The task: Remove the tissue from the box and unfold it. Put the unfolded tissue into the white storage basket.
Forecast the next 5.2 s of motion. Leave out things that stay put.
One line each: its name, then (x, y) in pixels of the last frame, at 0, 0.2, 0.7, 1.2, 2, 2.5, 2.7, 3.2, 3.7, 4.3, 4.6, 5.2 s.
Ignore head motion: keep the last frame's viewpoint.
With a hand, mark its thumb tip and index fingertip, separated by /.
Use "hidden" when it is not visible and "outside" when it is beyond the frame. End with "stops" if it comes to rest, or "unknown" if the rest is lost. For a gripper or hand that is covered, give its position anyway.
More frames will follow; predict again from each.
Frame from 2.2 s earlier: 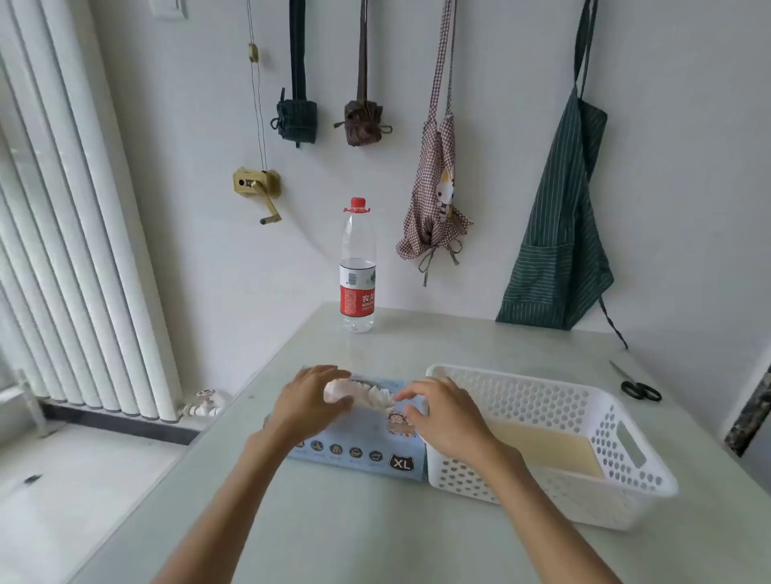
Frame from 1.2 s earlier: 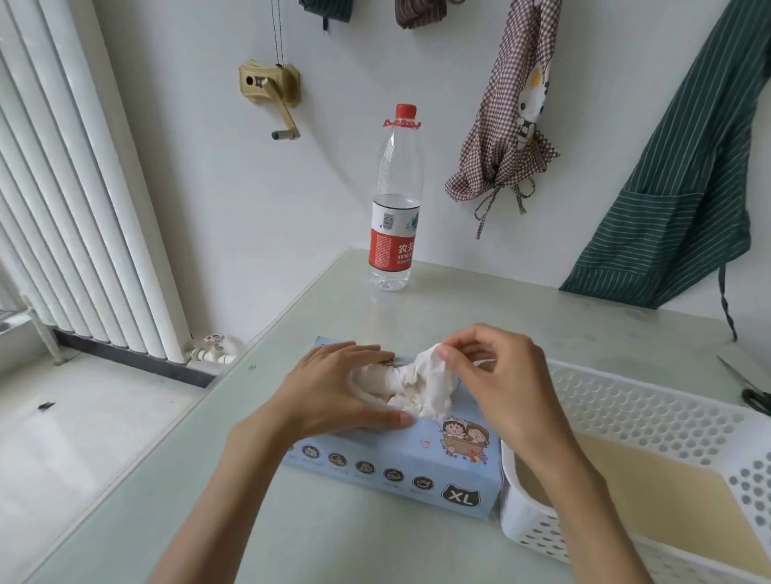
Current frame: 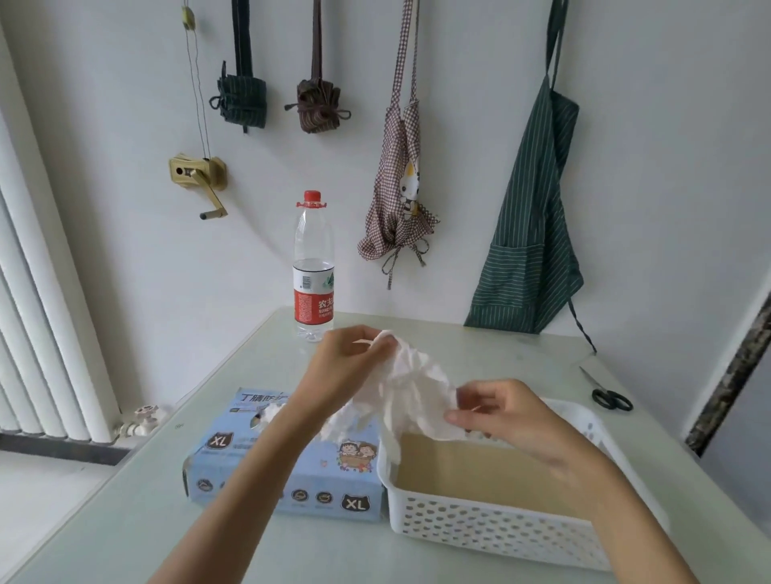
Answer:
white disposable glove: (400, 391) (443, 406) (485, 427) (499, 405) (522, 393) (499, 466) (493, 473) (486, 473) stops
white disposable glove: hidden hidden (336, 415) (336, 415) (336, 415) (336, 415) (336, 415) (336, 415) (336, 415) (332, 413) (340, 402) (313, 382)
left hand: (394, 334)/(398, 350) (406, 366)/(409, 390) (472, 398)/(470, 385) (448, 379)/(463, 384) (422, 343)/(426, 339) (461, 397)/(476, 404) (475, 422)/(490, 419) (428, 465)/(447, 442) (309, 378)/(329, 360) (324, 443)/(320, 392) (325, 447)/(319, 390) (315, 356)/(313, 361)
right hand: (440, 416)/(438, 399) (490, 389)/(484, 388) (497, 381)/(489, 379) (549, 345)/(538, 360) (569, 322)/(560, 340) (551, 421)/(552, 432) (542, 438)/(548, 429) (569, 482)/(532, 460) (430, 404)/(419, 394) (327, 396)/(333, 401) (357, 356)/(360, 356) (317, 398)/(327, 399)

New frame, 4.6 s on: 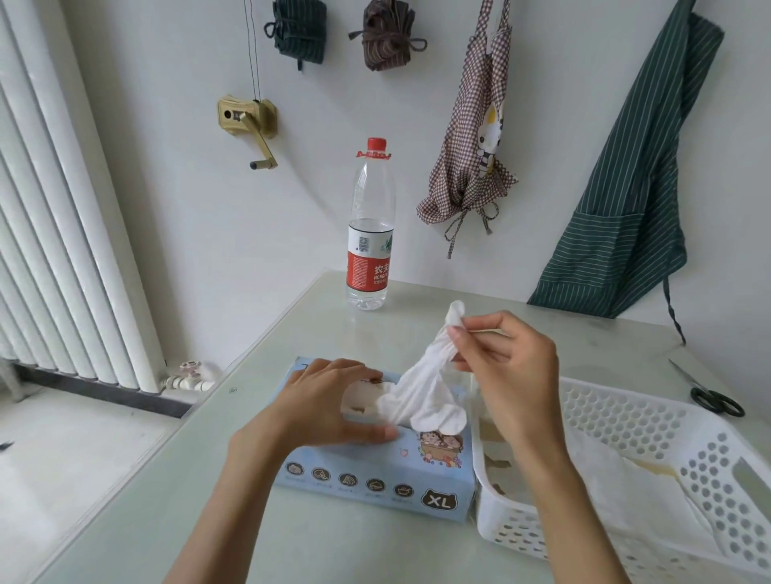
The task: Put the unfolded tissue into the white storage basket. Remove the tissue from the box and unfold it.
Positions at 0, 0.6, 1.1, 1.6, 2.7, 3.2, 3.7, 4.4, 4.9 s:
white disposable glove: (426, 385) (393, 359) (409, 337) (423, 406) (461, 391) (539, 386) (641, 414) (686, 374) (714, 435)
left hand: (402, 434)/(388, 367) (397, 328)/(396, 334) (395, 302)/(392, 301) (419, 395)/(419, 327) (431, 384)/(423, 379) (515, 345)/(508, 344) (661, 391)/(648, 386) (647, 362)/(603, 379) (606, 366)/(607, 377)
right hand: (449, 332)/(454, 333) (398, 379)/(409, 381) (405, 364)/(411, 373) (410, 374)/(403, 373) (503, 343)/(498, 341) (611, 380)/(603, 333) (693, 345)/(674, 309) (755, 305)/(736, 320) (721, 361)/(712, 343)

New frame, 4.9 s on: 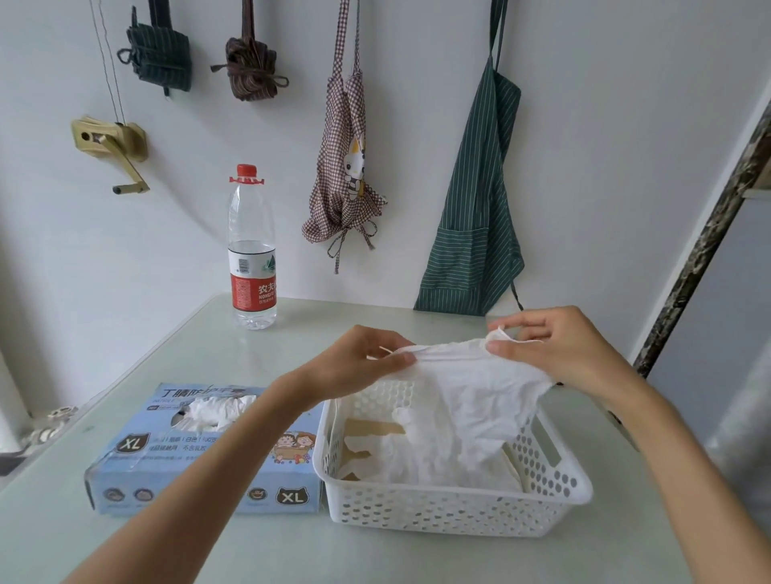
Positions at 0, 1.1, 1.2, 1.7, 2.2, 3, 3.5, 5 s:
white disposable glove: (470, 397) (438, 453) (431, 456) (426, 455) (428, 452) (439, 454) stops
white disposable glove: hidden hidden hidden hidden hidden (235, 411) (217, 383) (240, 404)
left hand: (414, 356)/(419, 365) (423, 387)/(434, 391) (431, 395)/(444, 395) (373, 439)/(372, 428) (381, 485)/(379, 449) (223, 439)/(207, 377) (238, 445)/(213, 383) (212, 336)/(222, 328)
right hand: (483, 342)/(482, 329) (496, 430)/(488, 423) (505, 428)/(484, 429) (524, 441)/(493, 436) (500, 478)/(464, 441) (252, 394)/(251, 378) (238, 374)/(256, 376) (283, 380)/(292, 385)

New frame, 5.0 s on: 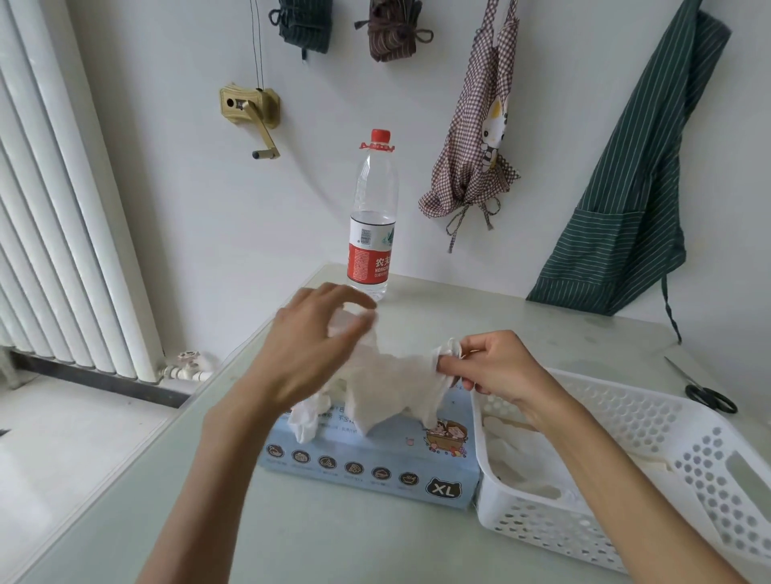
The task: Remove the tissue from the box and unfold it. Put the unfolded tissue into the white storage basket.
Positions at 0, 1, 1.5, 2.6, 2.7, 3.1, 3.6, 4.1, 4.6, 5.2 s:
white disposable glove: (395, 383) (435, 378) (469, 350) (586, 387) (623, 398) (645, 413) (711, 381) (621, 467) (601, 470) (607, 479)
white disposable glove: (311, 409) (319, 365) (401, 399) (412, 395) stops
left hand: (381, 307)/(383, 300) (424, 397)/(424, 384) (377, 408)/(383, 396) (554, 357)/(554, 342) (567, 355)/(565, 353) (606, 360)/(601, 369) (571, 296)/(587, 289) (587, 386)/(603, 389) (526, 408)/(528, 409) (547, 502)/(562, 432)
right hand: (431, 363)/(439, 369) (445, 361)/(451, 358) (514, 324)/(516, 325) (620, 341)/(618, 318) (658, 341)/(661, 332) (722, 352)/(718, 360) outside (697, 443)/(664, 435) (686, 504)/(662, 463) (672, 536)/(610, 453)

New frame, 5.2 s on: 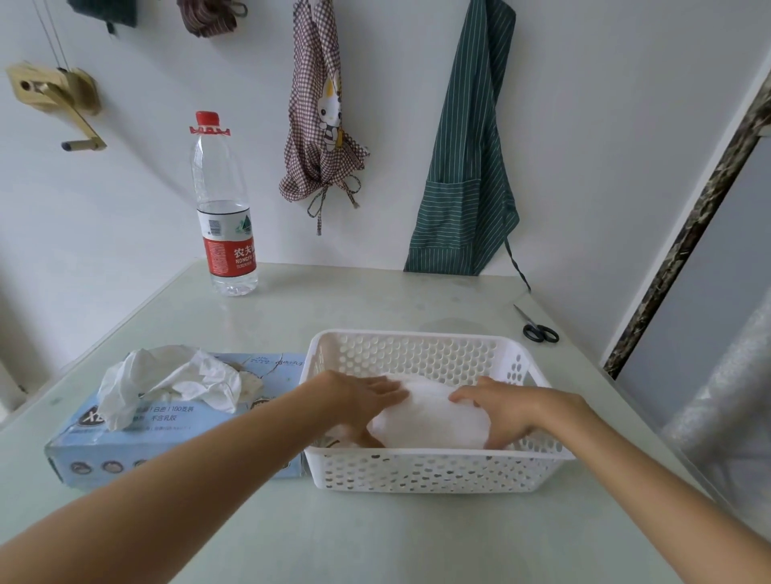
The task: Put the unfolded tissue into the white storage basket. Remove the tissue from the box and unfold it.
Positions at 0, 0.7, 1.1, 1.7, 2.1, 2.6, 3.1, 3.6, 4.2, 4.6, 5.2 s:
white disposable glove: (166, 377) (166, 377) (148, 353) (293, 322) (323, 333) (409, 297) (394, 319) (421, 409) (419, 412) (417, 410) (416, 417)
left hand: (385, 450)/(405, 385) (208, 378)/(215, 302) (126, 360)/(144, 323) (307, 299)/(313, 301) (359, 275)/(362, 288) (353, 281)/(362, 282) (334, 267)/(345, 270) (386, 351)/(401, 359) (382, 444)/(385, 384) (380, 446)/(385, 385) (195, 401)/(175, 349)
right hand: (482, 451)/(444, 395) (313, 352)/(303, 344) (242, 337)/(240, 334) (370, 275)/(360, 292) (362, 316)/(364, 284) (471, 240)/(460, 240) (487, 281)/(505, 273) (498, 404)/(474, 381) (453, 444)/(449, 381) (453, 435)/(449, 385) (232, 381)/(233, 367)

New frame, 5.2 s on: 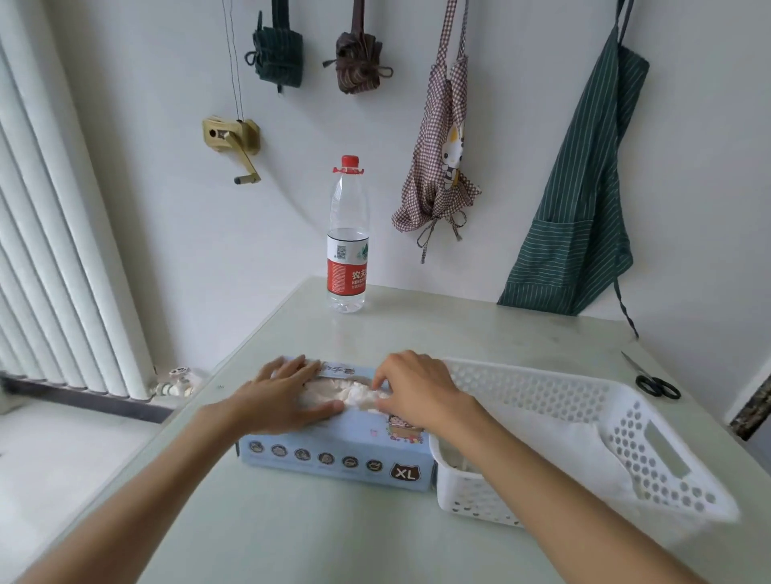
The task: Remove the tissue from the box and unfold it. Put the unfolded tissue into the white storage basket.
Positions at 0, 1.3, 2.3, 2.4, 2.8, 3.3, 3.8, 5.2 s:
white disposable glove: (359, 395) (374, 370) (405, 366) (422, 369) (439, 368) (468, 382) (528, 355) (535, 443)
left hand: (347, 406)/(320, 357) (321, 352)/(325, 350) (359, 389)/(350, 382) (357, 385)/(353, 376) (349, 380)/(356, 375) (465, 389)/(441, 337) (498, 302)/(507, 306) (490, 380)/(500, 386)
right hand: (373, 393)/(371, 380) (404, 373)/(410, 373) (433, 340)/(441, 337) (448, 340)/(453, 334) (473, 338)/(478, 331) (453, 369)/(452, 335) (574, 336)/(588, 335) (605, 417)/(594, 423)

